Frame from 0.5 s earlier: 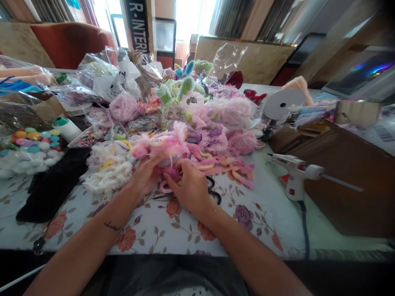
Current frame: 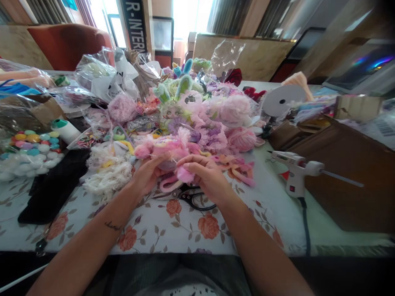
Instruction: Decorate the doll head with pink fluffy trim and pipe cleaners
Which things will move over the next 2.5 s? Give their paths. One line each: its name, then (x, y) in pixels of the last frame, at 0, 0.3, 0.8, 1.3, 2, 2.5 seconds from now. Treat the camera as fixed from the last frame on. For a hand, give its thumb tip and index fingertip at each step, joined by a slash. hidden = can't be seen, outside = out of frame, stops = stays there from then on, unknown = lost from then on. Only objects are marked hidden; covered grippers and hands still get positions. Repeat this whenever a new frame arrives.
doll head with pink fluffy trim and pom-poms: (169, 158) (171, 159) (173, 162) (173, 161) (186, 163) (181, 170)
left hand: (171, 153)/(172, 158) (176, 157)/(179, 157) (174, 157)/(178, 158) (166, 149)/(178, 156) (172, 154)/(168, 165) (174, 157)/(173, 158)
right hand: (184, 164)/(180, 165) (188, 153)/(186, 154) (182, 143)/(183, 140) (178, 167)/(195, 134) (181, 173)/(199, 139) (179, 186)/(184, 146)

